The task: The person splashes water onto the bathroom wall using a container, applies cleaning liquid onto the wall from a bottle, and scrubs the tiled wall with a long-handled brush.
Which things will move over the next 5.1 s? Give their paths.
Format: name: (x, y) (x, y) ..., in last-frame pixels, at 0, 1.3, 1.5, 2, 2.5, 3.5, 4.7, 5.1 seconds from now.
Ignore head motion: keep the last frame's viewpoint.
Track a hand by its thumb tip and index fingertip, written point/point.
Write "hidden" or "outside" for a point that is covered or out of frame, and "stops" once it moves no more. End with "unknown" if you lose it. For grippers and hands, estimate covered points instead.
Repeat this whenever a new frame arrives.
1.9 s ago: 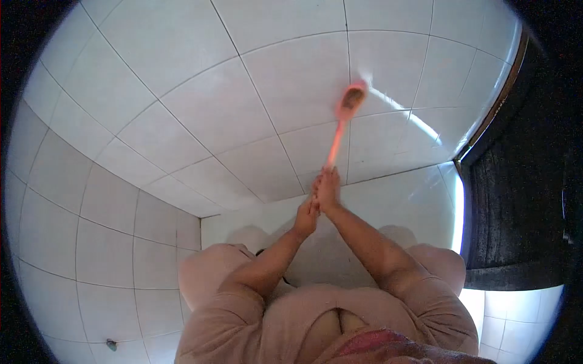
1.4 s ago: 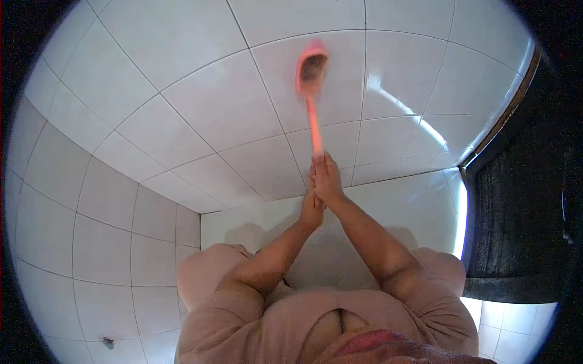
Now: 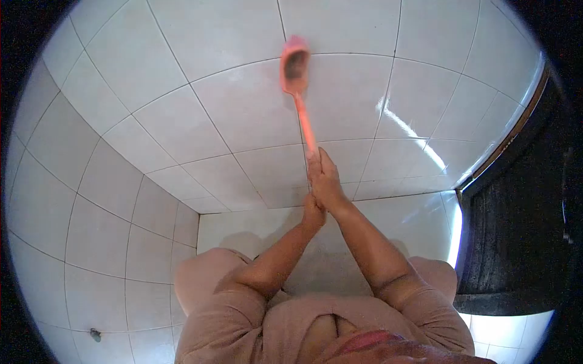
pink long-handled scrub brush: (302, 114) (264, 100) (287, 150) (290, 165) (375, 168) (325, 193) (336, 200) (304, 194)
left hand: (322, 190)/(326, 187) (292, 182)/(300, 191) (312, 214)/(316, 220) (333, 225)/(329, 237) (325, 229)/(325, 226) (337, 229)/(337, 230) (333, 244)/(335, 243) (322, 220)/(321, 224)
right hand: (307, 156)/(308, 159) (266, 141)/(267, 153) (290, 187)/(296, 188) (314, 224)/(314, 224) (404, 209)/(411, 207) (359, 215)/(369, 211) (364, 219)/(374, 216) (334, 219)/(342, 218)

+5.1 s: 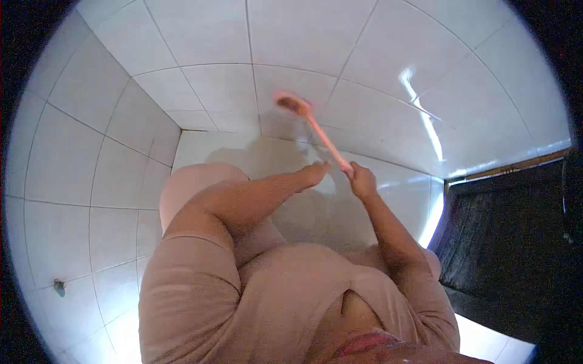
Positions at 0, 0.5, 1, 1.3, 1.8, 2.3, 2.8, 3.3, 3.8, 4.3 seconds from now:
pink long-handled scrub brush: (319, 132) (294, 135) (270, 130) (246, 22) (277, 77) (251, 100) (213, 27) (139, 13) (180, 48) (193, 84)
left hand: (333, 166)/(327, 169) (322, 159)/(320, 163) (299, 149)/(296, 153) (274, 57)/(282, 63) (297, 107)/(291, 107) (273, 119)/(278, 127) (229, 50)/(239, 64) (155, 10)/(169, 14) (193, 53)/(207, 62) (204, 89)/(216, 96)
right hand: (345, 168)/(351, 169) (316, 175)/(319, 171) (296, 166)/(302, 164) (287, 99)/(286, 95) (303, 139)/(304, 128) (276, 164)/(271, 158) (250, 104)/(252, 93) (188, 48)/(201, 66) (228, 95)/(234, 103) (235, 123)/(241, 131)

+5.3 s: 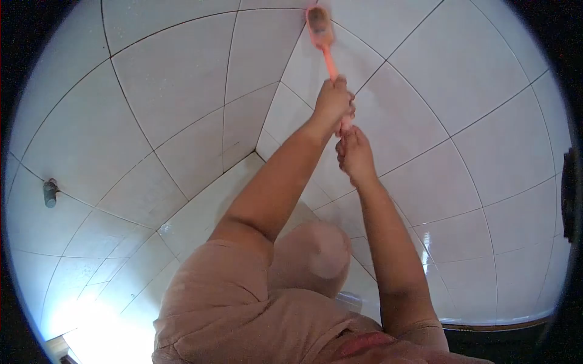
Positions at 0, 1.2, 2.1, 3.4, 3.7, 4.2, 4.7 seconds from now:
pink long-handled scrub brush: (332, 69) (305, 140) (299, 150) (333, 219) (294, 170) (329, 228) (282, 181)
left hand: (342, 79)/(343, 89) (303, 137)/(311, 149) (305, 157)/(301, 167) (335, 233)/(327, 239) (297, 175)/(291, 185) (323, 228)/(318, 233) (267, 241)/(261, 243)
right hand: (349, 124)/(341, 137) (318, 188)/(319, 178) (319, 188)/(319, 177) (333, 265)/(337, 263) (312, 206)/(315, 203) (324, 273)/(327, 269) (293, 211)/(295, 210)

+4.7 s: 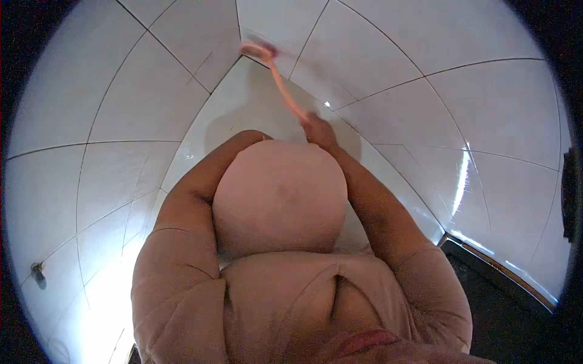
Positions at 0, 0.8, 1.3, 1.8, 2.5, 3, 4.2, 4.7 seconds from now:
pink long-handled scrub brush: (281, 86) (308, 111) (280, 87) (370, 164) (417, 213) (388, 173) (349, 124) (405, 177)
left hand: (279, 164)/(274, 166) (305, 229)/(300, 229) (309, 237)/(304, 236) (290, 199)/(285, 198) (374, 132)/(357, 143) (346, 200)/(339, 192) (357, 131)/(354, 133) (405, 209)/(404, 212)
right hand: (303, 123)/(306, 121) (325, 145)/(329, 149) (293, 107)/(302, 110) (379, 195)/(383, 197) (418, 236)/(421, 239) (397, 208)/(401, 208) (373, 162)/(376, 156) (397, 229)/(400, 222)

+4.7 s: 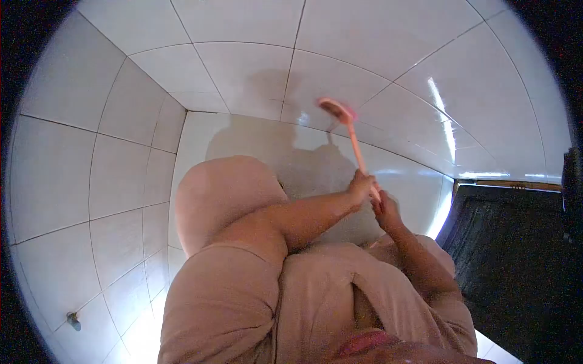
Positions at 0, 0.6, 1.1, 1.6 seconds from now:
pink long-handled scrub brush: (355, 146) (351, 150) (287, 125) (389, 143)
left hand: (371, 176)/(371, 179) (368, 173)/(364, 177) (305, 133)/(307, 138) (405, 153)/(405, 159)
right hand: (372, 199)/(374, 191) (370, 202)/(371, 194) (328, 158)/(330, 151) (429, 191)/(429, 182)

